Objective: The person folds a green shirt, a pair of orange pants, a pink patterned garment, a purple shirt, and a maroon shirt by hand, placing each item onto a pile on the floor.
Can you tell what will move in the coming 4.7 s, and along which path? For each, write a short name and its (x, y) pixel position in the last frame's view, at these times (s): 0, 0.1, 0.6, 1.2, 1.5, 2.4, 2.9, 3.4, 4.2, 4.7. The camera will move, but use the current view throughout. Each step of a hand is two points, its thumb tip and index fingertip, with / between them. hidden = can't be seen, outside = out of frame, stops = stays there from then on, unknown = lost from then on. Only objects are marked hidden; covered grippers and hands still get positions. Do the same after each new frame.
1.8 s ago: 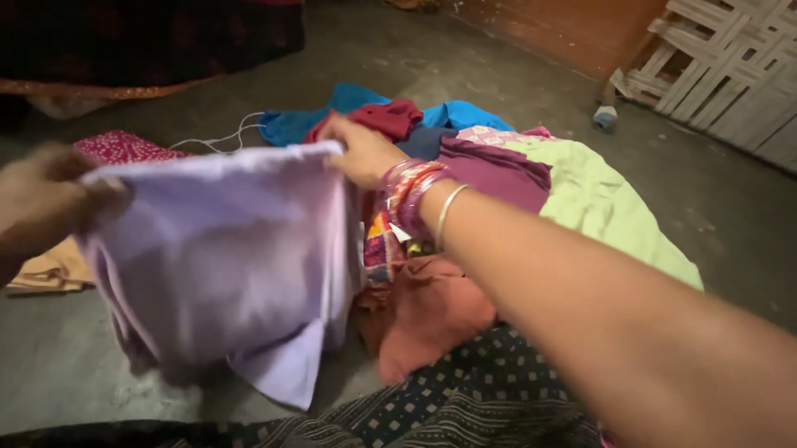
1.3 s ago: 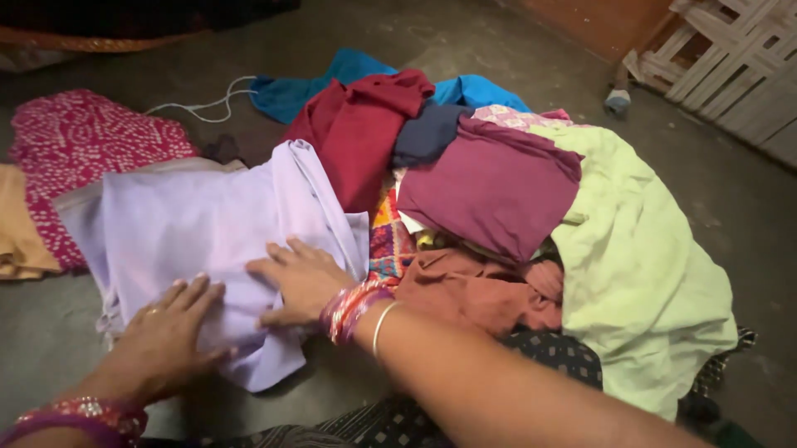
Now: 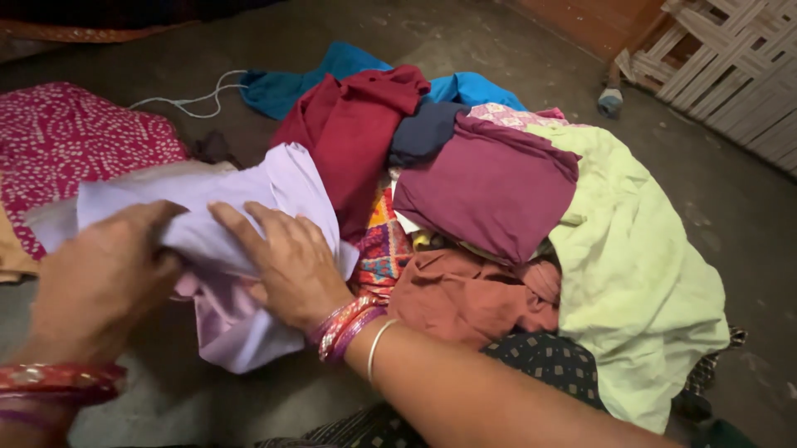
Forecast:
lavender garment: (218, 249) (213, 249) (181, 225) (175, 192) (104, 126) (126, 145) (126, 165) (100, 173) (114, 141) (87, 147)
left hand: (172, 256)/(178, 213) (158, 251)/(161, 207) (119, 192)/(111, 165) (90, 190)/(99, 157) outside/(58, 199) unknown
right hand: (246, 283)/(221, 204) (262, 268)/(215, 197) (247, 184)/(228, 161) (205, 120)/(240, 77) (182, 73)/(184, 69) (200, 200)/(212, 183) (191, 222)/(197, 225) (186, 204)/(218, 218) (193, 224)/(201, 184) (141, 234)/(149, 188)

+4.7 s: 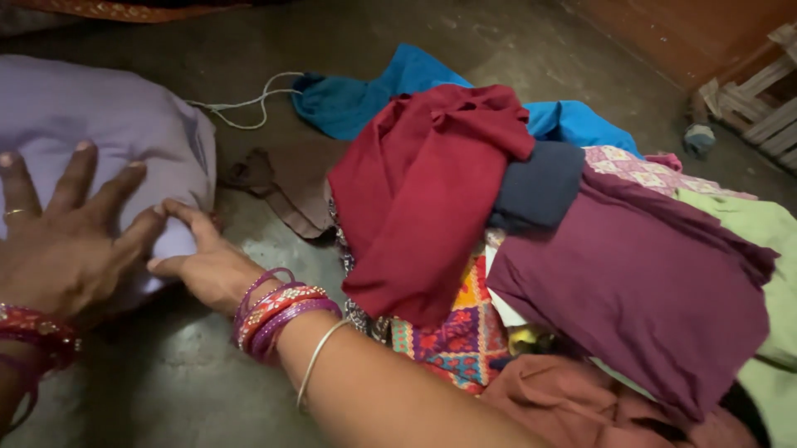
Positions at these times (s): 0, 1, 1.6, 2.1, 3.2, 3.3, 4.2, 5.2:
plum purple shirt: (635, 286) (635, 286) (635, 286) (662, 268) outside outside hidden hidden
left hand: (123, 247)/(155, 207) (485, 187)/(493, 87) (679, 299)/(672, 219) (702, 319)/(691, 256) outside outside unknown
right hand: (152, 264)/(169, 197) (492, 188)/(527, 105) (708, 320)/(753, 248) (744, 323)/(765, 285) outside outside unknown

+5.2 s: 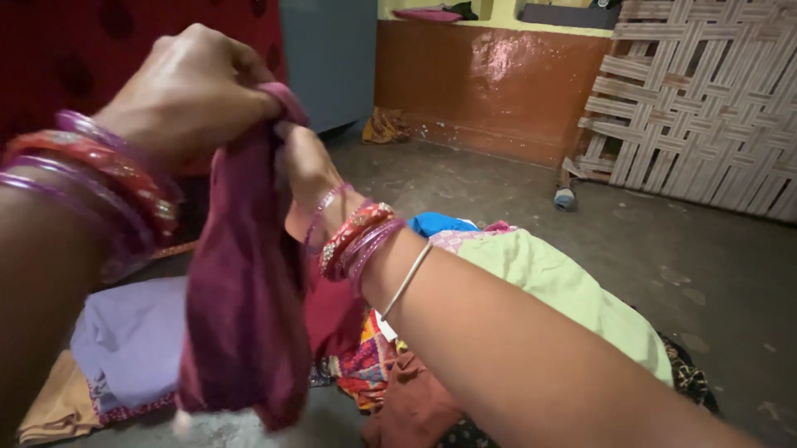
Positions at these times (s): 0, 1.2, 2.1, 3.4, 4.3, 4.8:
plum purple shirt: (247, 268) (195, 263) (216, 314) (261, 405) (255, 393) (149, 325)
left hand: (271, 102)/(262, 90) (190, 138)/(167, 106) (182, 249)/(177, 221) (227, 422)/(186, 432) (234, 392)/(245, 400) (117, 326)/(111, 317)
right hand: (275, 130)/(231, 143) (271, 80)/(256, 105) (270, 239)/(287, 190) (316, 384)/(339, 353) (295, 386)/(294, 392) (213, 312)/(212, 315)

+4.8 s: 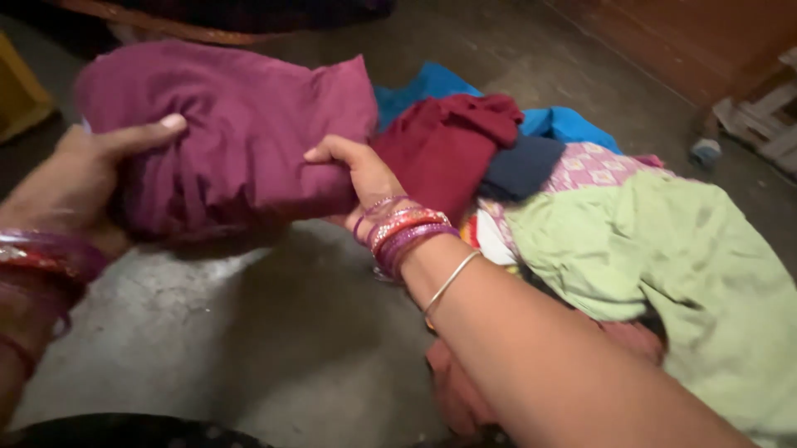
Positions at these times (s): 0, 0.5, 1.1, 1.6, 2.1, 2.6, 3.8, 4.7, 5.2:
plum purple shirt: (230, 137) (147, 124) (200, 144) (184, 145) (193, 148) stops
maroon red shirt: (442, 149) (442, 149) (442, 149) (442, 149) (442, 149) (442, 149) (442, 149) (477, 144) (478, 91)
left hand: (179, 120)/(168, 102) (0, 61)/(43, 63) (97, 105)/(112, 105) (152, 148)/(118, 88) (186, 175)/(170, 119) (299, 194)/(291, 121) (535, 223)/(513, 154) (484, 130)/(464, 132) outside
right hand: (316, 148)/(308, 150) (203, 117)/(201, 120) (252, 127)/(254, 131) (180, 161)/(186, 105) (200, 181)/(201, 129) (297, 168)/(302, 99) (541, 214)/(563, 167) (506, 196)/(539, 129) (519, 138)/outside

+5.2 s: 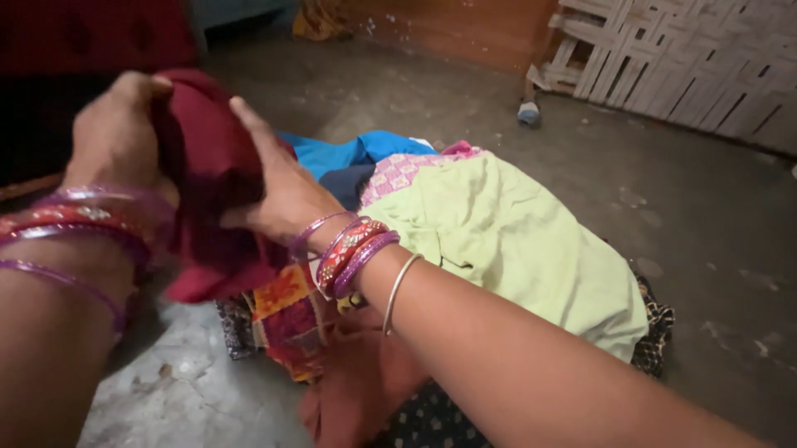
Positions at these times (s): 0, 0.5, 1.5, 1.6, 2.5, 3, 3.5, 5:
maroon red shirt: (212, 180) (137, 88) outside outside (21, 168) outside outside outside
left hand: (156, 104)/(165, 100) outside outside outside outside outside unknown
right hand: (217, 223)/(236, 96) (238, 21)/(242, 15) outside (89, 8)/outside outside outside/(106, 41) outside outside

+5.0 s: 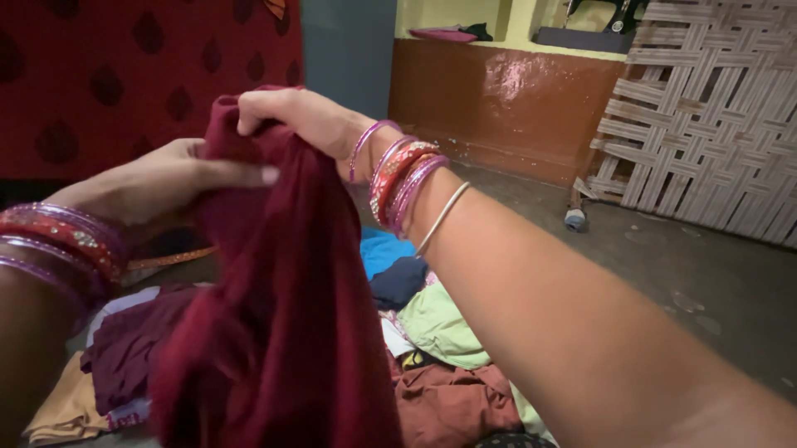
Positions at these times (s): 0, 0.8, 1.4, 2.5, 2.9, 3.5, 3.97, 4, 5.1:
maroon red shirt: (280, 286) (244, 260) (248, 256) (241, 251) (260, 258) (262, 251) (244, 274) (244, 274) (278, 248)
left hand: (269, 163)/(285, 155) (200, 116)/(171, 99) (180, 112)/(177, 114) (172, 98)/(153, 86) (231, 82)/(242, 60) (195, 142)/(158, 142) (231, 107)/(208, 81) (235, 103)/(220, 78) (211, 86)/(224, 78)
right hand: (242, 114)/(240, 133) (261, 96)/(261, 100) (310, 94)/(322, 61) (328, 59)/(337, 70) (253, 86)/(242, 84) (355, 67)/(359, 66) (266, 102)/(269, 75) (254, 109)/(256, 71) (301, 97)/(313, 95)

